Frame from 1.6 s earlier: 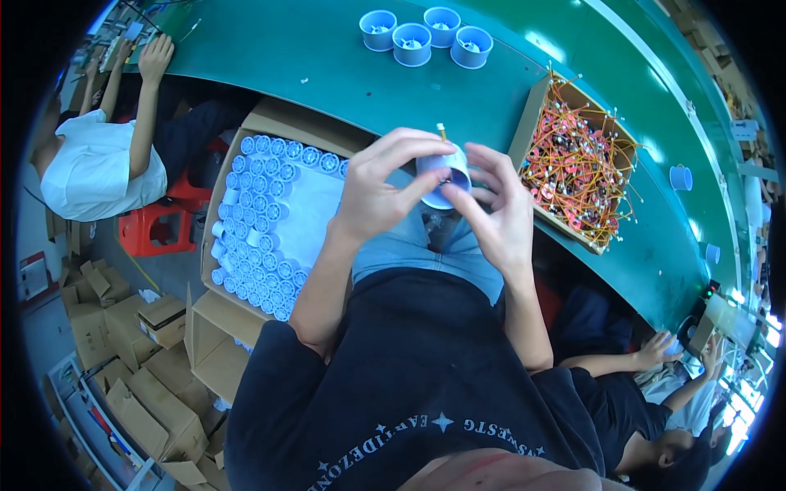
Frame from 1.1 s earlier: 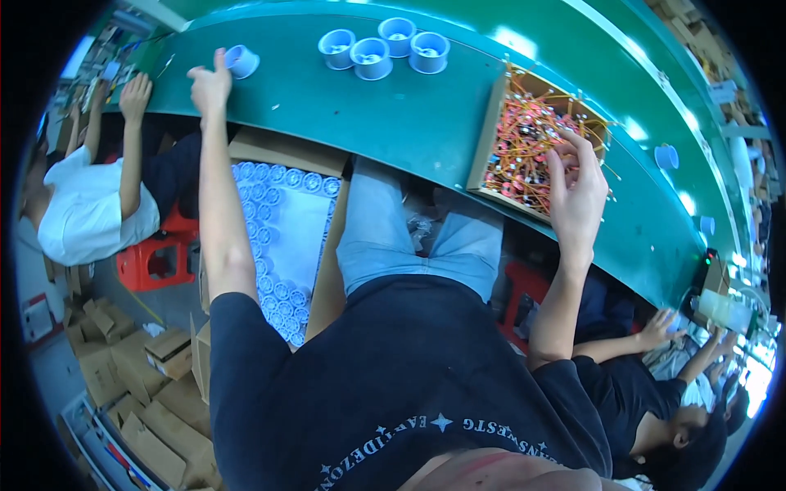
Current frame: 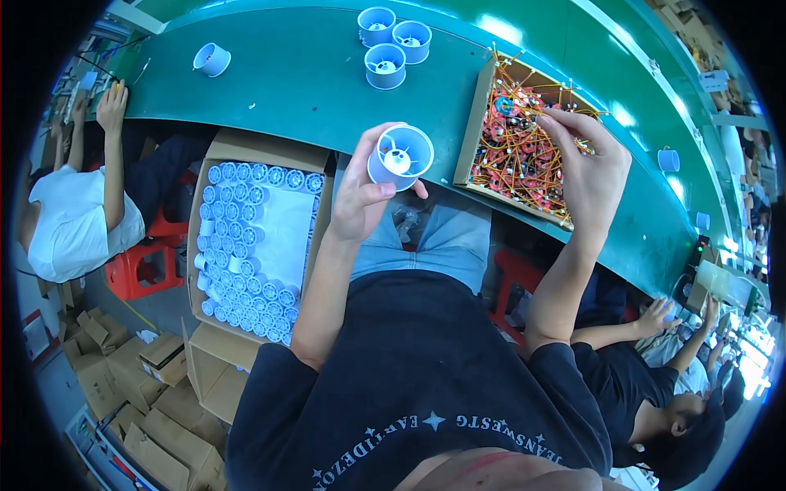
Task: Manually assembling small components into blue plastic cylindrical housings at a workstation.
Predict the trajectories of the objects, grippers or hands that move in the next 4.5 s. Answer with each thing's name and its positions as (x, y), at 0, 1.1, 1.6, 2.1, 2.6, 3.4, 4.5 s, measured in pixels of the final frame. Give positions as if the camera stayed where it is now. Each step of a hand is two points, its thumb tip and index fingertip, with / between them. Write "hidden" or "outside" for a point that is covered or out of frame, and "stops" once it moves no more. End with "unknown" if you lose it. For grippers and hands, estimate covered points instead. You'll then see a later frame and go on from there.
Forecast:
blue plastic cylindrical housing: (400, 156) (394, 179) (383, 169) (394, 160) (401, 167) (384, 175) (370, 178)
small motor component with orange wires: (542, 119) (517, 170) (465, 198) (448, 196) (432, 181) (398, 183) (388, 167)
left hand: (389, 179)/(401, 128) (349, 184)/(405, 138) (354, 190)/(375, 123) (338, 139)/(386, 103) (341, 145)/(409, 116) (345, 133)/(392, 130) (335, 160)/(368, 151)
right hand: (554, 120)/(557, 111) (493, 188)/(513, 155) (456, 203)/(474, 193) (450, 202)/(454, 183) (425, 195)/(445, 167) (398, 193)/(418, 165) (387, 192)/(380, 138)

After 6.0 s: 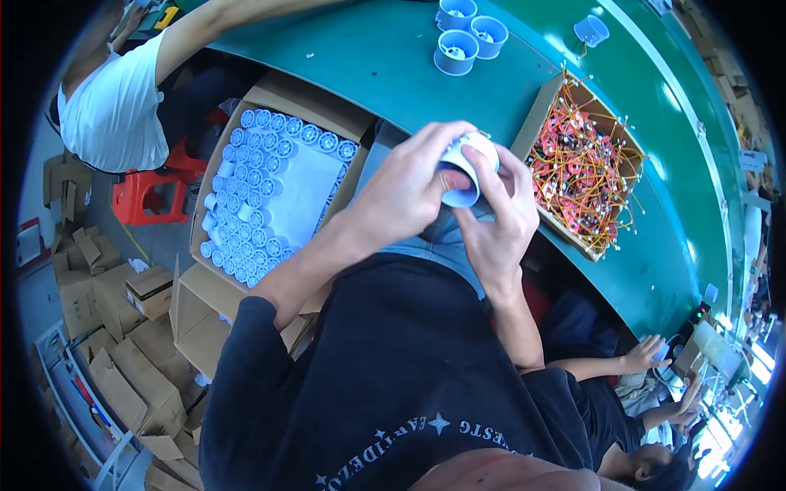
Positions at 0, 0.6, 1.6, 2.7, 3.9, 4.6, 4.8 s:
blue plastic cylindrical housing: (465, 169) (438, 184) (322, 27) outside stops
blue plastic cylindrical housing: (456, 53) (456, 53) (456, 53) (456, 135) (468, 145) (463, 154) (462, 154)
small motor component with orange wires: hidden hidden hidden (608, 143) (513, 201) (496, 200) (492, 189)
left hand: (465, 175)/(471, 128) (445, 217)/(453, 152) (311, 18)/(310, 18) (458, 166)/(455, 113) (444, 155)/(464, 108) (412, 139)/(477, 120) (403, 112)/(473, 121)
right hand: (456, 193)/(464, 148) (446, 210)/(443, 174) (463, 185)/(486, 158) (601, 147)/(606, 141) (506, 210)/(523, 192) (486, 214)/(500, 194) (482, 196)/(500, 179)

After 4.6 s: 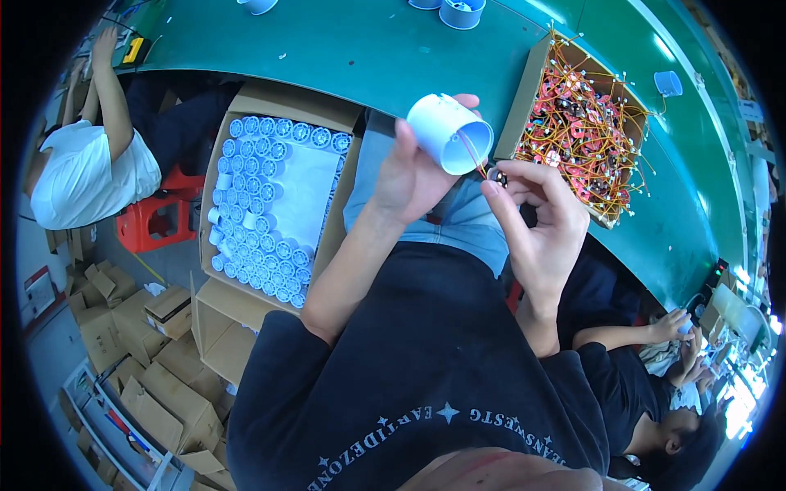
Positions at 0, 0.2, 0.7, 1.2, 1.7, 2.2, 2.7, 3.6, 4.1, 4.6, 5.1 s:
blue plastic cylindrical housing: (451, 134) (452, 133) (463, 155) (454, 160) (445, 159) (435, 160) (424, 160) (446, 132) (461, 123) (453, 142) (273, 9)
small motor component with orange wires: (496, 177) (489, 166) (490, 159) (475, 166) (460, 163) (449, 166) (451, 155) (454, 136) hidden hidden hidden
left hand: (394, 126)/(463, 94) (383, 98)/(460, 96) (421, 99)/(491, 116) (430, 105)/(467, 114) (427, 107)/(459, 118) (422, 102)/(449, 130) (426, 108)/(445, 136) (446, 144)/(438, 115) (451, 128)/(453, 82) (455, 155)/(460, 103) outside/(234, 15)
right hand: (488, 193)/(500, 170) (480, 174)/(497, 154) (480, 171)/(503, 152) (481, 178)/(494, 155) (466, 171)/(490, 132) (450, 176)/(467, 133) (443, 180)/(444, 156) (441, 170)/(455, 101) (465, 157)/(456, 105) (441, 170)/(446, 123) (557, 101)/(572, 94)

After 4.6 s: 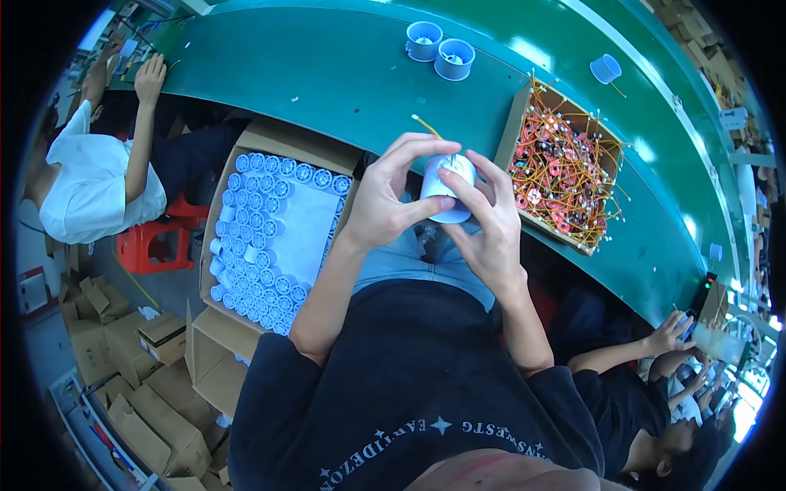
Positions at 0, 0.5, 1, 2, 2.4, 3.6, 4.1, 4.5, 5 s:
blue plastic cylindrical housing: (447, 188) (288, 52) (290, 47) (290, 47) (290, 47) (290, 47) (290, 47) hidden hidden
blue plastic cylindrical housing: (424, 41) (424, 41) (433, 43) (451, 165) (462, 172) (444, 189) (445, 182) (447, 194) (438, 178)
small motor component with orange wires: hidden hidden hidden hidden (588, 169) (469, 203) (462, 192) (445, 185) (424, 176)
left hand: (448, 198)/(453, 152) (268, 37)/(249, 51) (445, 59)/(420, 31) (465, 194)/(449, 134) (411, 159)/(451, 129) (406, 186)/(470, 152) (401, 142)/(453, 135) (364, 161)/(437, 161) (374, 134)/(438, 149)
right hand: (436, 211)/(441, 170) (538, 144)/(551, 136) (560, 159)/(573, 153) (533, 168)/(540, 155) (583, 176)/(586, 169) (467, 218)/(483, 195) (455, 204)/(465, 190) (438, 203)/(449, 191) (437, 221)/(472, 168)

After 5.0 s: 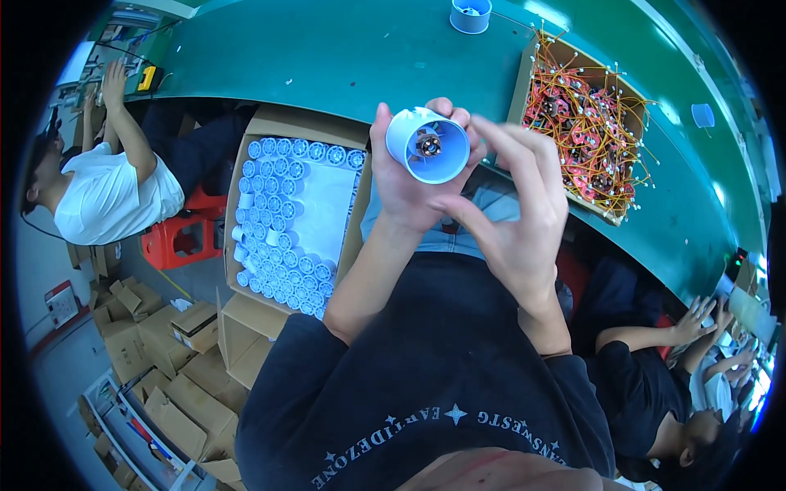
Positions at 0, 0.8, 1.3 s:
blue plastic cylindrical housing: (429, 146) (444, 128) (452, 131)
left hand: (369, 105)/(438, 114) (455, 134)/(436, 97) (466, 136)/(445, 96)
right hand: (442, 193)/(474, 132) (438, 167)/(453, 113) (445, 167)/(455, 119)

